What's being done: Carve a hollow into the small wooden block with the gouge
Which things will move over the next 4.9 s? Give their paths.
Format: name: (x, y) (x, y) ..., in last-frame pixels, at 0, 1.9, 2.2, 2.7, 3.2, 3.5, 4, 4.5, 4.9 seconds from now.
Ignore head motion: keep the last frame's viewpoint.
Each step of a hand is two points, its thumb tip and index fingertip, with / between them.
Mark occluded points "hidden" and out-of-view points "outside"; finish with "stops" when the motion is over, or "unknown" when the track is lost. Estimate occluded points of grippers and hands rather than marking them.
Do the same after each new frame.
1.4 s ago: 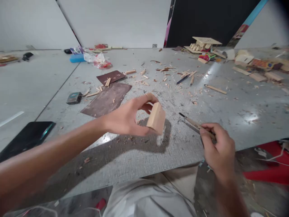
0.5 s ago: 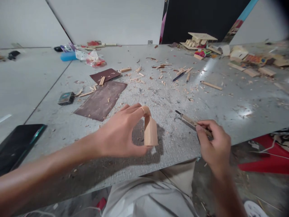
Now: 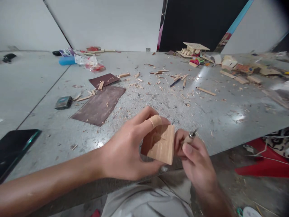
small wooden block: (159, 143) (148, 153) (148, 153) (149, 153) (149, 151) (150, 153) (150, 154) (154, 154) (154, 155)
wooden-handled carving gouge: (189, 140) (173, 152) (171, 152) (167, 156) (169, 164) (170, 165) (169, 162) (177, 161) (173, 165)
left hand: (158, 156)/(173, 129) (147, 168)/(159, 146) (149, 168)/(159, 146) (149, 167)/(158, 146) (150, 168)/(152, 148) (150, 168)/(148, 150) (150, 160)/(148, 156) (151, 168)/(148, 153) (152, 168)/(151, 153)
right hand: (181, 141)/(178, 151) (181, 150)/(168, 151) (181, 152)/(166, 150) (180, 154)/(165, 155) (187, 172)/(164, 158) (183, 173)/(165, 158) (177, 167)/(163, 156) (186, 167)/(172, 158) (181, 167)/(168, 158)

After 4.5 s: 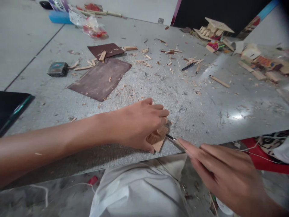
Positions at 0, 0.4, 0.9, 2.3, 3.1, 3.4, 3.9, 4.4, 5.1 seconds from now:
small wooden block: (157, 137) (157, 137) (158, 139) (166, 130) (166, 118) (168, 121) (171, 131) (164, 127) (159, 133)
wooden-handled carving gouge: (183, 146) (179, 149) (177, 149) (209, 131) (204, 125) (206, 123) (204, 124) (218, 139) (187, 139)
left hand: (153, 149)/(152, 135) (154, 149)/(155, 136) (156, 146)/(155, 139) (160, 141)/(168, 121) (160, 132)/(174, 105) (167, 139)/(180, 109) (173, 152)/(192, 115) (166, 142)/(176, 116) (157, 145)/(160, 129)
right hand: (191, 152)/(178, 143) (187, 153)/(174, 142) (193, 161)/(173, 143) (207, 129)/(201, 123) (203, 123)/(200, 118) (205, 124)/(202, 118) (204, 124)/(201, 118) (209, 136)/(206, 128) (192, 139)/(177, 133)

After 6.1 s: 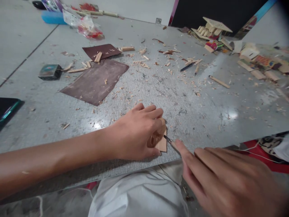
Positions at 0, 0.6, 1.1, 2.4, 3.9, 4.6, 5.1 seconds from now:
wooden-handled carving gouge: (181, 154) (187, 153) (190, 151) (188, 149) (185, 153) (188, 160) (193, 155)
right hand: (193, 163)/(174, 149) (187, 153)/(173, 143) (192, 150)/(180, 144) (195, 150)/(179, 145) (187, 152)/(176, 145) (186, 159)/(176, 152) (190, 150)/(181, 148)

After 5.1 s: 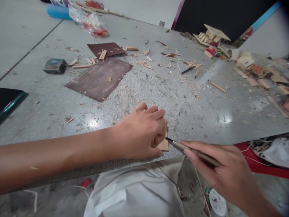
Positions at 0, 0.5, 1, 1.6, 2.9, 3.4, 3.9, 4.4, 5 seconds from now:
small wooden block: (162, 140) (162, 140) (162, 140) (162, 140) (168, 138) (175, 142) (166, 141) (176, 123) (179, 118)
wooden-handled carving gouge: (192, 152) (192, 151) (192, 150) (189, 143) (213, 123) (201, 122) (206, 123) (214, 117) (216, 115)
left hand: (160, 150)/(158, 138) (161, 152)/(158, 138) (160, 153)/(158, 140) (160, 153)/(159, 139) (169, 154)/(184, 126) (173, 158)/(191, 126) (169, 160)/(178, 132) (191, 134)/(178, 108) (173, 114)/(172, 104)
right hand: (190, 147)/(181, 145) (190, 146)/(180, 146) (190, 147)/(181, 146) (187, 142)/(179, 141) (207, 123)/(203, 117) (198, 123)/(195, 118) (203, 123)/(199, 118) (211, 121)/(209, 117) (202, 119)/(207, 107)

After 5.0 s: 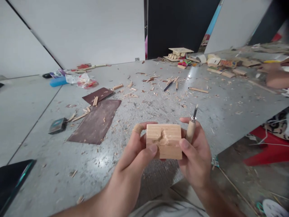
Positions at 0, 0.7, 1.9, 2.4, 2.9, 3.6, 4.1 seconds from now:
small wooden block: (164, 141) (169, 146) (166, 156) (166, 156) (164, 155) (166, 155) (166, 156)
wooden-handled carving gouge: (191, 128) (189, 132) (184, 145) (179, 146) (181, 139) (182, 142) (171, 146)
left hand: (157, 140)/(156, 129) (159, 146)/(155, 127) (165, 169)/(162, 149) (166, 170)/(161, 150) (149, 144)/(144, 152) (166, 165)/(159, 159) (165, 163)/(157, 160)
right hand: (181, 136)/(183, 122) (185, 139)/(179, 127) (178, 144)/(180, 151) (180, 145)/(188, 153) (178, 137)/(186, 143) (178, 138)/(187, 146) (176, 145)/(190, 154)

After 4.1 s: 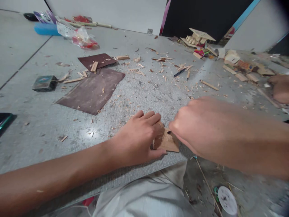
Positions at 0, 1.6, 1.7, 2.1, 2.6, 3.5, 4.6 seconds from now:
wooden-handled carving gouge: (175, 133) (188, 132) (187, 133) (184, 133) (177, 132) (186, 140) (185, 139)
left hand: (162, 147)/(155, 143) (163, 150)/(158, 140) (163, 150)/(157, 140) (163, 151)/(156, 142) (164, 152)/(156, 141) (163, 151)/(156, 143) (163, 160)/(161, 137)
right hand: (179, 132)/(197, 143) (187, 128)/(186, 136) (186, 129)/(186, 136) (188, 131)/(192, 140) (186, 133)/(198, 143) (182, 136)/(183, 144) (188, 138)/(182, 138)

